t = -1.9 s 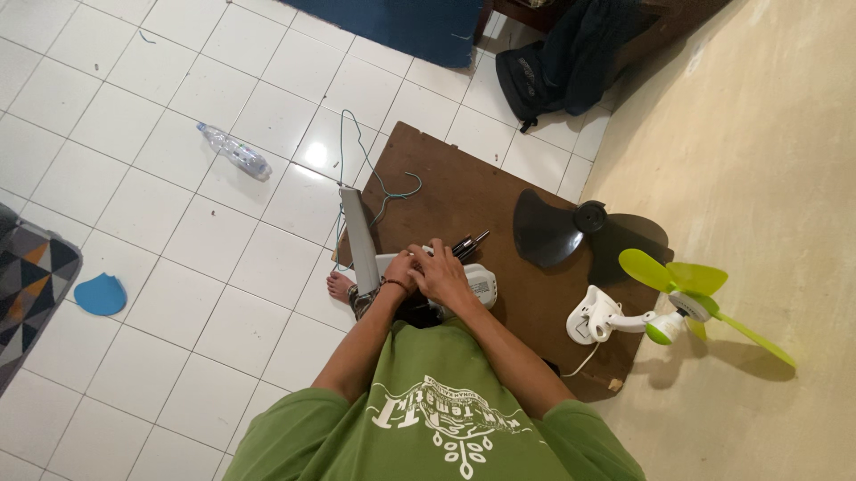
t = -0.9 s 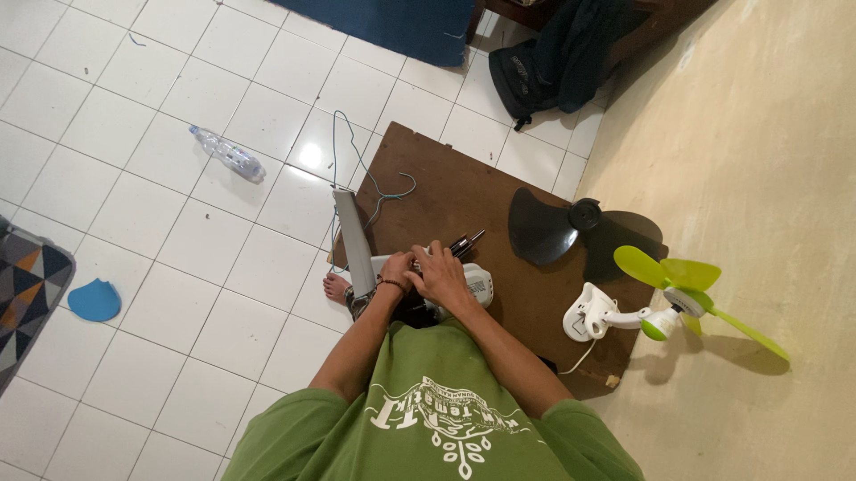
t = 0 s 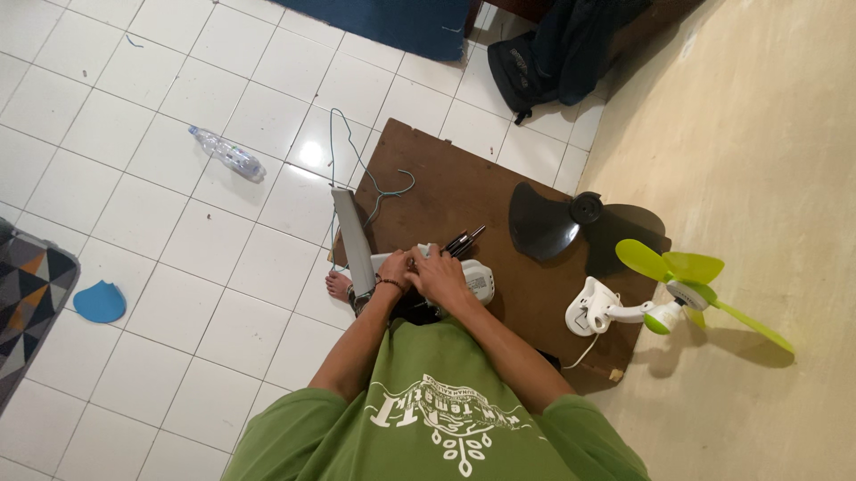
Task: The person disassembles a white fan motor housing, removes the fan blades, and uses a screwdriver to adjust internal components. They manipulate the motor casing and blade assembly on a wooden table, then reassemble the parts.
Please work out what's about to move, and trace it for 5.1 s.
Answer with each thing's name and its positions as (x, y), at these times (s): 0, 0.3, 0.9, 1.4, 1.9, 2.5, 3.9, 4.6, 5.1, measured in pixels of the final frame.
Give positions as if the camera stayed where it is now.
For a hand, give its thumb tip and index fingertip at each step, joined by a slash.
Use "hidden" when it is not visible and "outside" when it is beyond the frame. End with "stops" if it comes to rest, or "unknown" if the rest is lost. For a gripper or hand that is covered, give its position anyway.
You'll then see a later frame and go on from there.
left hand: (414, 265)/(415, 257) (414, 264)/(414, 256) (405, 265)/(412, 256) (403, 273)/(407, 267) (412, 261)/(414, 244) (429, 260)/(425, 239) (424, 273)/(419, 237) (424, 271)/(419, 238) (425, 270)/(413, 231)
right hand: (412, 274)/(417, 253) (422, 270)/(414, 254) (421, 267)/(421, 245) (431, 258)/(430, 232) (436, 260)/(426, 248) (432, 261)/(433, 243) (425, 266)/(424, 254) stops

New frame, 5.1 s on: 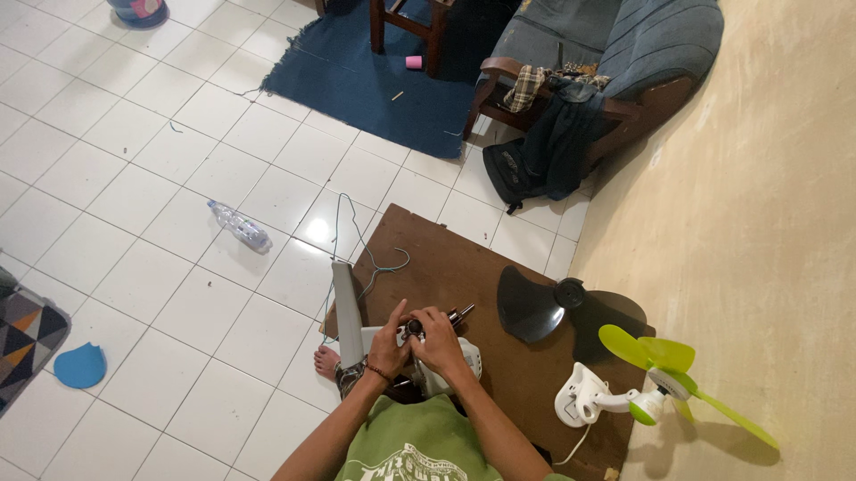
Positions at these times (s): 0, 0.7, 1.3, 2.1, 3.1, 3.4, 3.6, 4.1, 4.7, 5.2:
left hand: (412, 337)/(403, 297) (411, 339)/(406, 302) (413, 338)/(408, 301) (409, 340)/(404, 305) (409, 338)/(407, 304) (410, 335)/(405, 303) (412, 337)/(404, 305) (412, 335)/(410, 315) (416, 337)/(411, 314) (409, 337)/(404, 316)

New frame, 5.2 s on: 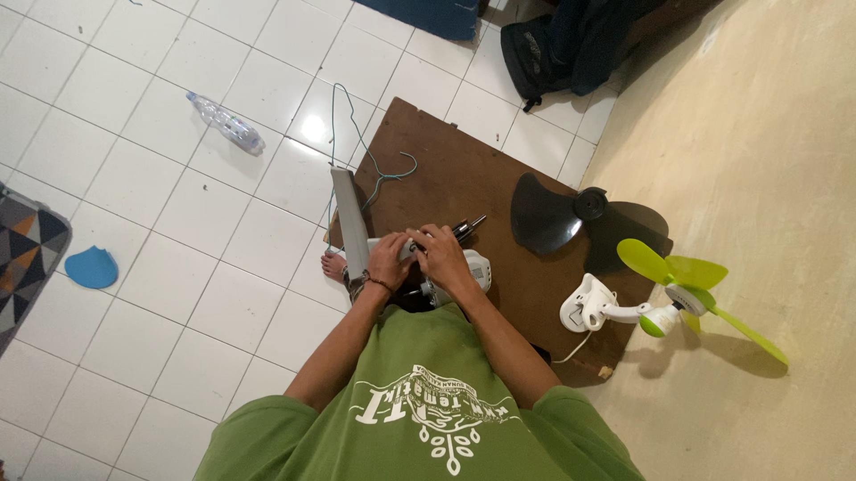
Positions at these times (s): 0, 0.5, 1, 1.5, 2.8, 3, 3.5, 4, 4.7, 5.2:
left hand: (412, 255)/(407, 235) (396, 264)/(404, 236) (395, 265)/(404, 235) (395, 264)/(404, 234) (404, 257)/(404, 225) (415, 253)/(422, 215) (422, 245)/(424, 204) (427, 252)/(425, 216) (423, 250)/(419, 202) (423, 253)/(427, 197)
right hand: (415, 252)/(410, 231) (420, 247)/(416, 226) (417, 252)/(416, 229) (417, 254)/(414, 241) (424, 254)/(415, 239) (431, 252)/(417, 238) (433, 248)/(428, 233) stops

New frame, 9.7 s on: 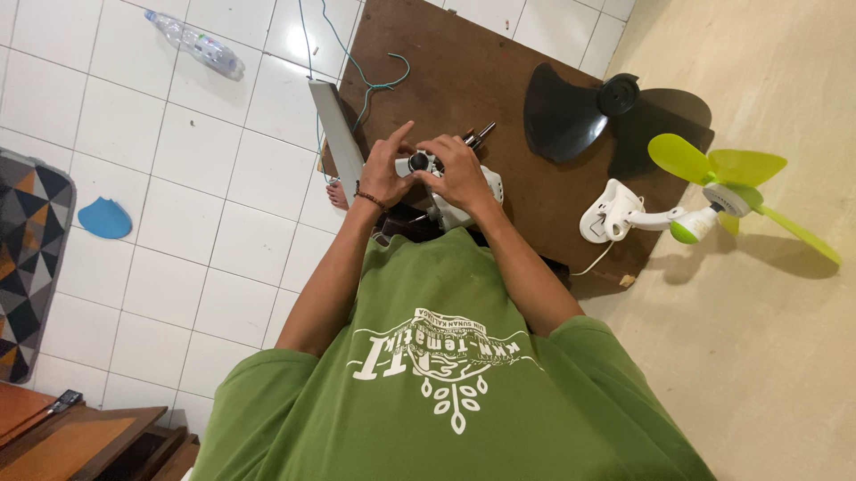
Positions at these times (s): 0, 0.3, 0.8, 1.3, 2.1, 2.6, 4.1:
stars-and-stripes screwdriver with black cap: (419, 162) (420, 162) (417, 160) (418, 163) (420, 164) (420, 166) (503, 172)
left hand: (419, 178)/(411, 122) (418, 180)/(412, 126) (422, 176)/(414, 127) (416, 175)/(413, 125) (417, 181)/(414, 127) (407, 184)/(406, 138) (414, 177)/(418, 164)
right hand: (418, 176)/(420, 149) (422, 173)/(418, 145) (418, 175)/(413, 143) (422, 175)/(413, 145) (418, 178)/(412, 153) (425, 177)/(412, 153) (518, 181)/(527, 169)

